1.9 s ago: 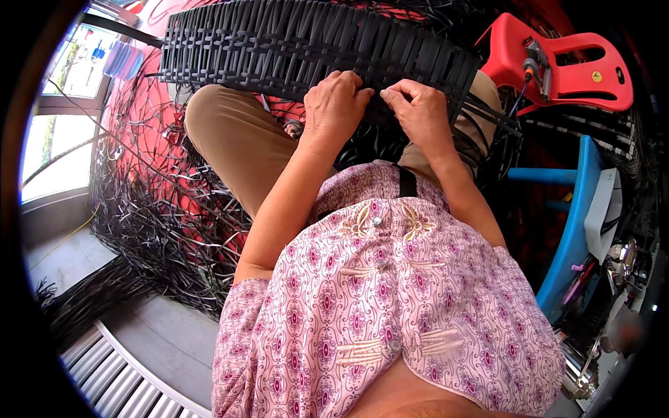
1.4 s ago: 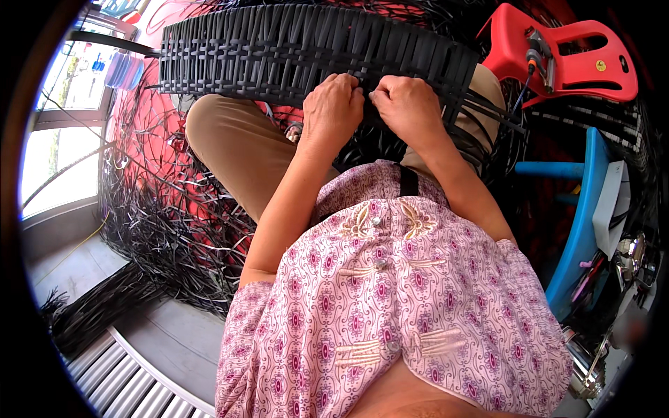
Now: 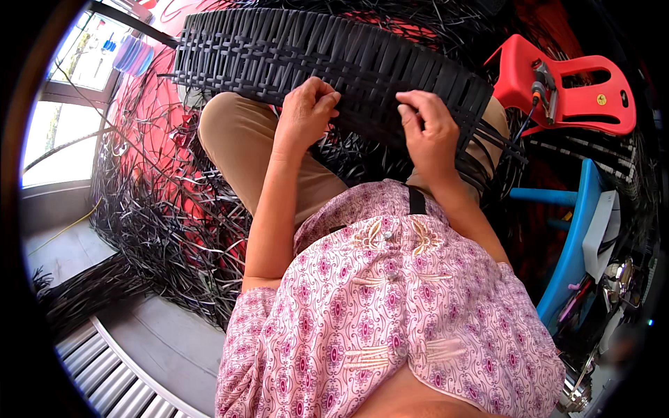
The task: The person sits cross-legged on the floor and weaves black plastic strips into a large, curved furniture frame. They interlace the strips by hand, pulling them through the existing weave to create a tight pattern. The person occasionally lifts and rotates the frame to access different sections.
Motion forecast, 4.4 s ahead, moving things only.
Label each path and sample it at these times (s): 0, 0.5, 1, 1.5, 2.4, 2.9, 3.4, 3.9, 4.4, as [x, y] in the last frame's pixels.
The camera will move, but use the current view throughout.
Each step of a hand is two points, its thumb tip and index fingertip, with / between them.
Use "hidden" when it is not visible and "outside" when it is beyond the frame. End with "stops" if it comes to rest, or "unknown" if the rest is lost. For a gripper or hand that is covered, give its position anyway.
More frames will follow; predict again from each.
black plastic weaving strip: [366, 101] [352, 89] [378, 82] [368, 92] [363, 96] [355, 95] [348, 99] [316, 74] [336, 79]
left hand: [337, 95]/[333, 98] [347, 76]/[341, 76] [346, 90]/[342, 86] [356, 91]/[345, 89] [352, 91]/[347, 87] [347, 89]/[345, 83] [344, 91]/[342, 91] [286, 73]/[285, 76] [314, 79]/[312, 75]
right hand: [405, 106]/[403, 97] [360, 83]/[353, 79] [383, 81]/[379, 81] [373, 90]/[375, 90] [370, 95]/[375, 92] [363, 99]/[369, 98] [361, 100]/[365, 95] [344, 79]/[342, 62] [342, 76]/[341, 79]

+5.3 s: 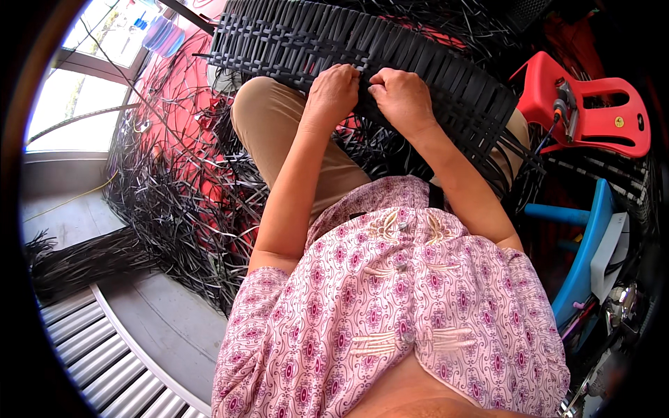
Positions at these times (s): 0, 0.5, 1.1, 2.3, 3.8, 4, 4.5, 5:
black plastic weaving strip: [365, 86] [365, 81] [348, 69] [339, 57] [334, 72] [342, 73] [327, 61] [303, 50]
left hand: [355, 80]/[354, 74] [357, 83]/[352, 82] [324, 63]/[323, 66] [328, 51]/[330, 45] [329, 75]/[327, 74] [339, 73]/[332, 74] [303, 55]/[300, 59] [294, 44]/[293, 41]
right hand: [372, 87]/[376, 81] [370, 82]/[376, 83] [371, 87]/[371, 73] [343, 59]/[340, 60] [343, 77]/[346, 73] [351, 73]/[353, 73] [356, 68]/[351, 56] [306, 57]/[307, 52]

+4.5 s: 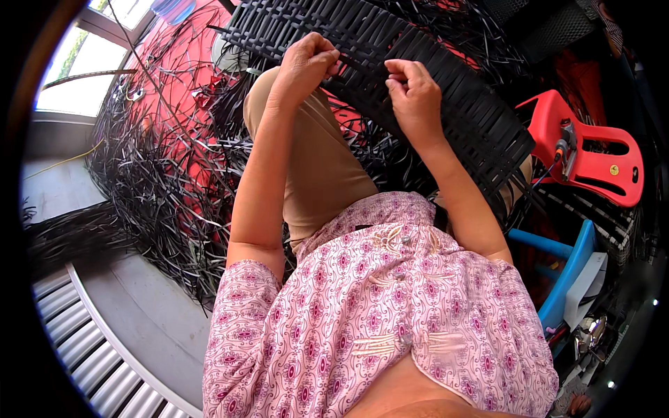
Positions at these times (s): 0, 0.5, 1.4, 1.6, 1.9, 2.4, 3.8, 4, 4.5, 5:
black woven furniture panel: [395, 75] [397, 69] [388, 63] [389, 55] [389, 57] [389, 58] [380, 53] stops
black plastic weaving strip: [362, 65] [342, 49] [354, 64] [354, 67] [350, 68] [346, 63] [327, 40] [329, 42] [327, 43] [321, 54]
left hand: [336, 52]/[331, 56] [334, 40]/[333, 36] [343, 64]/[337, 58] [346, 66]/[338, 60] [342, 62]/[339, 57] [338, 63]/[340, 59] [308, 44]/[307, 43] [318, 51]/[309, 48] [316, 47]/[310, 48] [312, 51]/[314, 50]
right hand: [391, 80]/[389, 66] [345, 57]/[345, 51] [359, 63]/[364, 71] [360, 65]/[366, 73] [359, 67]/[366, 70] [352, 64]/[359, 64] [333, 39]/[331, 42] [335, 39]/[332, 41] [332, 43]/[335, 43] [324, 53]/[330, 50]

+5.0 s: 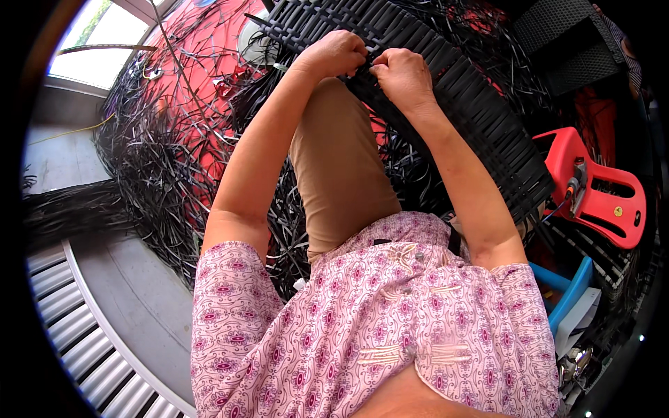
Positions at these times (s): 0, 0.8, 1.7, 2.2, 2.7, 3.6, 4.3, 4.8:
black woven furniture panel: [429, 79] [426, 78] [425, 71] [424, 75] [424, 73] [414, 84] [434, 94] [500, 123]
black plastic weaving strip: [369, 66] [352, 60] [351, 35] [354, 45] [350, 42] hidden hidden hidden
left hand: [361, 62]/[361, 59] [343, 45]/[340, 50] [336, 28]/[335, 27] [344, 41]/[343, 38] [344, 40]/[344, 41] [288, 32]/[281, 37] [276, 19]/[276, 20] [376, 81]/[368, 82]
right hand: [374, 66]/[380, 63] [367, 74]/[374, 58] [359, 34]/[357, 38] [361, 43]/[366, 50] [355, 42]/[361, 41] [540, 143]/[551, 136] [545, 173]/[533, 185] [594, 174]/[588, 177]

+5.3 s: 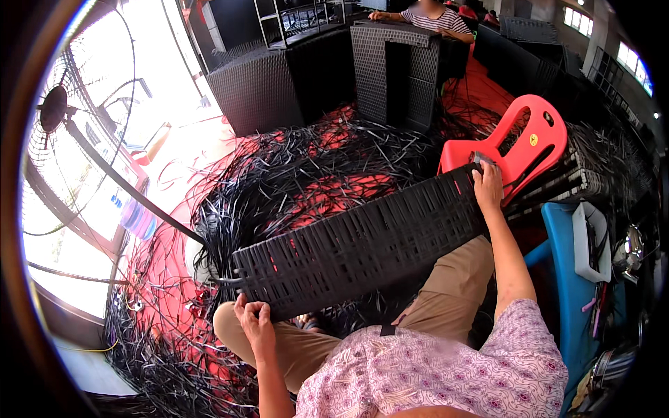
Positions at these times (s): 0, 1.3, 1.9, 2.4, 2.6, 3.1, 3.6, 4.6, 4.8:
black woven furniture panel: [366, 246] [348, 266] [340, 264] [345, 254] [347, 251] [351, 246] [356, 248] [351, 249] [348, 250]
black plastic weaving strip: hidden [289, 302] [339, 249] [327, 247] [325, 260] [312, 275] [303, 276] [295, 276] [285, 284]
left hand: [264, 307]/[264, 309] [247, 324]/[243, 319] [317, 274]/[306, 258] [312, 291]/[303, 277] [283, 282]/[280, 277] [304, 275]/[291, 273] [297, 279]/[292, 276] [286, 283]/[284, 285] [261, 291]/[261, 294]
right hand: [476, 171]/[483, 162] [315, 262]/[309, 252] [344, 253]/[334, 251] [333, 249]/[324, 254] [328, 258]/[323, 263] [315, 270]/[317, 273] [309, 272]/[312, 270] [310, 281]/[296, 268] [306, 281]/[292, 275]

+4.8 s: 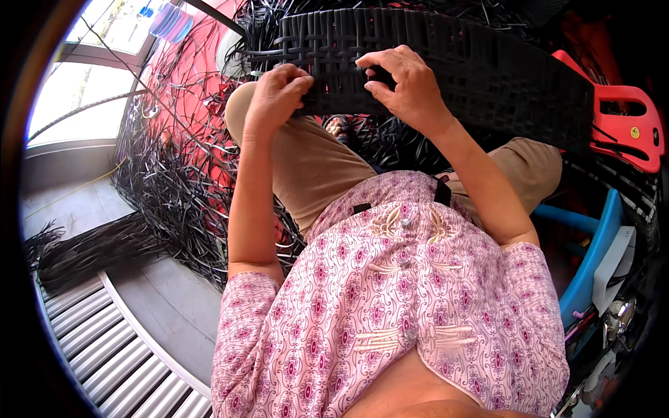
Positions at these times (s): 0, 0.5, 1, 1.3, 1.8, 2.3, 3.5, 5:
black woven furniture panel: [445, 67] [432, 60] [435, 58] [439, 62] [443, 66] [442, 64] [439, 61] [435, 64]
black plastic weaving strip: [345, 75] [306, 78] [349, 55] [352, 63] [346, 74] [337, 75] [315, 71] [275, 90]
left hand: [309, 79]/[306, 84] [268, 78]/[266, 82] [328, 64]/[322, 64] [337, 72]/[325, 69] [330, 74]/[326, 69] [328, 77]/[319, 79] [308, 73]/[299, 71] [263, 79]/[266, 84]
right hand: [376, 80]/[363, 64] [345, 70]/[343, 56] [357, 52]/[352, 53] [358, 59]/[356, 61] [357, 70]/[363, 72] [346, 75]/[352, 71] [318, 71]/[320, 68] [364, 96]/[363, 78]

